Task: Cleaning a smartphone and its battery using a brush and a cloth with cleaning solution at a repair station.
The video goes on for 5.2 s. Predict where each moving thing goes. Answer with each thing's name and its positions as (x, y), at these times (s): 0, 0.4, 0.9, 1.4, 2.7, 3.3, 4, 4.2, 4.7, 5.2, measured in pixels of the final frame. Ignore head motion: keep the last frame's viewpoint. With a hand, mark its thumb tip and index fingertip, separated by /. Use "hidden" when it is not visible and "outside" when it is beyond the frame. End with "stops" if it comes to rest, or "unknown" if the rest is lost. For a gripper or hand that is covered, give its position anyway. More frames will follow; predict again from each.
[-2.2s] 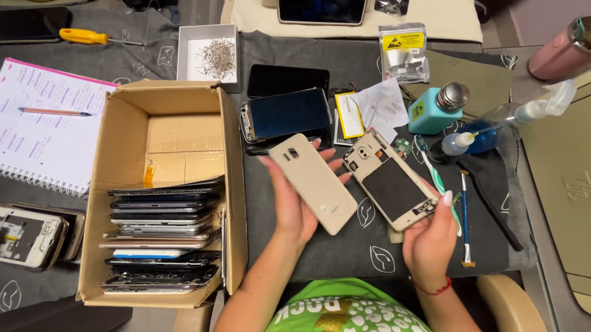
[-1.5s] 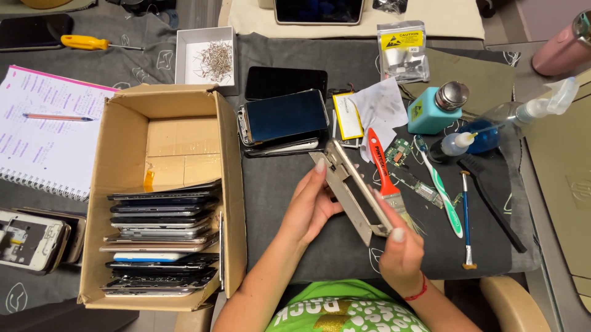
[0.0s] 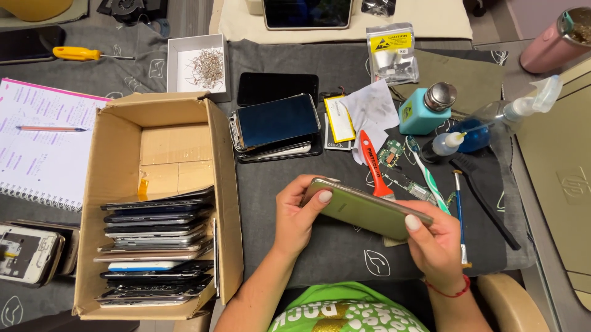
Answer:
gold smartphone: (369, 207) (359, 219) (352, 224) (358, 216) (353, 217) (368, 206) (378, 216) stops
gold phone back cover: (368, 210) (357, 223) (350, 228) (358, 221) (351, 222) (368, 208) (372, 212) (373, 213) (376, 216) (376, 217)
left hand: (328, 191)/(329, 186) (343, 214)/(342, 207) (343, 213)/(340, 212) (331, 205)/(338, 204) (328, 214)/(338, 203) (350, 203)/(351, 196) (366, 219)/(365, 212) (368, 223)/(350, 191) (355, 220)/(346, 206) (344, 222)/(345, 211)
right hand: (410, 218)/(397, 204) (367, 227)/(371, 208) (363, 227)/(370, 237) (387, 215)/(377, 223) (371, 226)/(371, 215) (408, 203)/(407, 195) (375, 214)/(384, 212) (400, 209)/(410, 207) (390, 216)/(412, 210) (392, 215)/(414, 211)

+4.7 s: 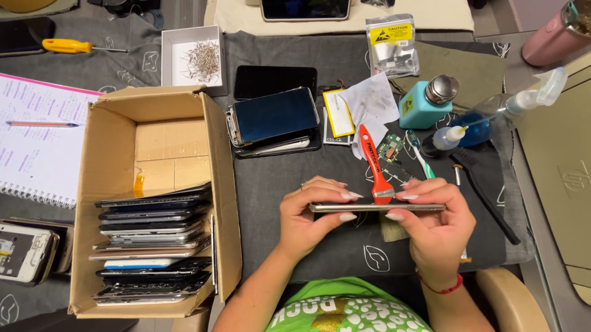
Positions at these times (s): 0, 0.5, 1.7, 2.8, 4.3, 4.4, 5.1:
gold smartphone: (377, 207) (377, 208) (382, 175) (363, 197) (324, 183) (325, 184) (332, 197)
gold phone back cover: (377, 210) (377, 211) (382, 176) (363, 197) (324, 183) (325, 184) (332, 197)
green and white toothbrush: (427, 169) (427, 169) (427, 169) (427, 169) (427, 169) (427, 169) (415, 203)
left hand: (355, 215)/(346, 200) (344, 216)/(345, 205) (331, 181)/(338, 158) (306, 166)/(362, 175) (300, 188)/(338, 155) (302, 188)/(340, 158) (323, 204)/(353, 174)
right hand: (390, 209)/(414, 204) (393, 209)/(415, 205) (406, 180)/(402, 176) (397, 195)/(407, 162) (457, 194)/(471, 199) (438, 197)/(451, 187) (404, 214)/(417, 198)

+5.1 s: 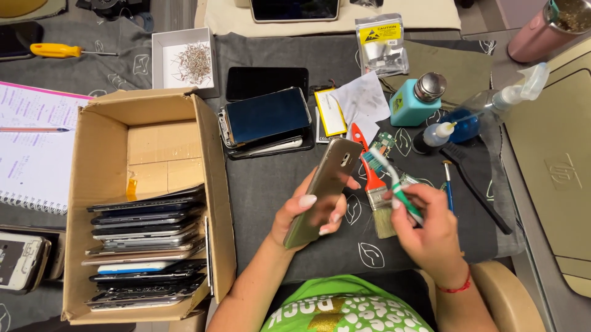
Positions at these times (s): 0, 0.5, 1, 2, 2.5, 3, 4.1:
green and white toothbrush: (397, 187) (351, 186) (355, 169) (400, 169) (337, 193) (332, 189) (302, 176)
left hand: (314, 198)/(344, 168) (297, 196)/(335, 185) (288, 185)/(331, 173) (303, 177)/(321, 178) (335, 213)/(292, 168) (342, 236)/(299, 177) (316, 243)/(290, 204)
right hand: (395, 207)/(407, 190) (372, 200)/(352, 182) (374, 192)/(362, 166) (402, 183)/(407, 156) (344, 211)/(336, 180) (349, 215)/(335, 187) (324, 201)/(306, 175)

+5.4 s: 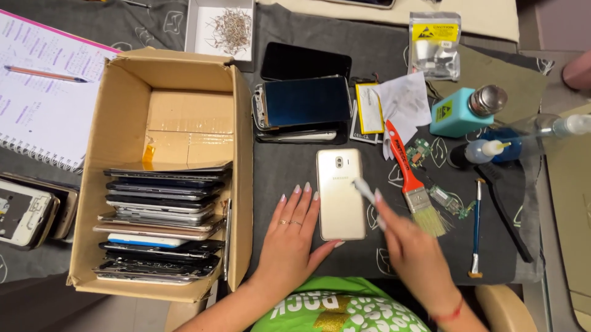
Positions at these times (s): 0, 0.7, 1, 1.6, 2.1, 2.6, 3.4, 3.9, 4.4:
green and white toothbrush: (371, 197) (374, 232) (375, 221) (343, 237) (341, 190) (335, 197) (367, 178) (364, 158) (359, 159)
left hand: (340, 242)/(318, 199) (340, 243)/(319, 199) (340, 243)/(319, 199) (339, 243)/(319, 198) (339, 243)/(314, 197) (338, 243)/(311, 195) (339, 244)/(306, 193) (338, 244)/(325, 200) (338, 243)/(324, 201)
right hand: (388, 232)/(377, 199) (398, 267)/(384, 229) (398, 258)/(386, 222) (374, 265)/(350, 233) (365, 222)/(346, 191) (361, 229)/(342, 198) (385, 215)/(372, 181) (375, 191)/(368, 160) (371, 194)/(363, 158)

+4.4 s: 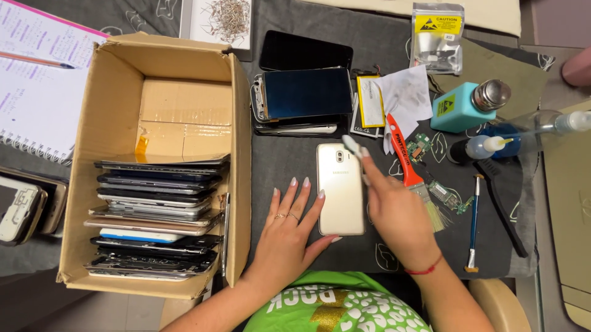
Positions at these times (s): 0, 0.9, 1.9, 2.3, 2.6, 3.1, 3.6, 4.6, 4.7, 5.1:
green and white toothbrush: (358, 153) (350, 229) (373, 207) (373, 178) (466, 197) (445, 207) stops
black brush: (500, 207) (500, 207) (500, 207) (500, 207) (500, 207) (494, 192) (517, 201) (348, 172) (354, 172) (330, 175)
left hand: (337, 239)/(324, 196) (340, 242)/(325, 192) (337, 244)/(327, 216) (338, 243)/(329, 216) (335, 245)/(330, 217) (338, 249)/(334, 220) (339, 247)/(336, 213) stops
right hand: (371, 188)/(363, 153) (372, 260)/(357, 226) (387, 235)/(374, 205) (379, 208)/(371, 175) (456, 239)/(462, 201) (502, 212)/(508, 193) (521, 213)/(522, 212) (373, 190)/(355, 166) (377, 191)/(362, 167) (364, 200)/(340, 170)

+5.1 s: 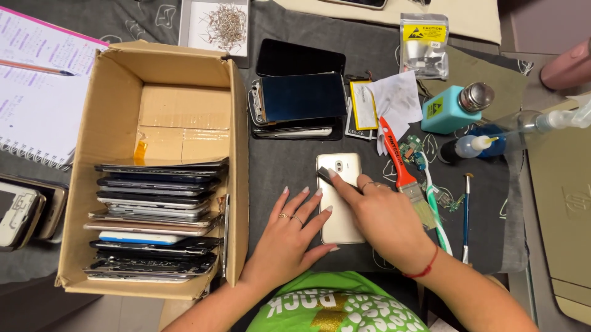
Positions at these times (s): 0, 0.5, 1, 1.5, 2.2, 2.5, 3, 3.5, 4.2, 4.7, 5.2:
black brush: (327, 176) (324, 192) (344, 201) (351, 227) (375, 152) (381, 221) (534, 184) (519, 210) stops
thin blue double-ended brush: (466, 218) (466, 218) (466, 218) (466, 218) (466, 218) (466, 218) (466, 218) (474, 211) (442, 186) (396, 191) (419, 164)
left hand: (337, 247)/(331, 212) (338, 248)/(315, 193) (336, 246)/(324, 199) (336, 247)/(325, 203) (337, 248)/(327, 204) (337, 247)/(328, 203) (353, 247)/(355, 214) (341, 248)/(340, 219) (309, 250)/(316, 237) (306, 239)/(314, 216) (303, 235)/(312, 213)
right hand: (361, 200)/(337, 171) (352, 219)/(327, 190) (383, 226)/(353, 203) (395, 257)/(354, 224) (387, 175)/(367, 149) (400, 253)/(371, 223) (490, 207)/(491, 186) (462, 224)/(477, 193) (399, 186)/(402, 184) (366, 194)/(360, 190) (387, 162)/(387, 165)

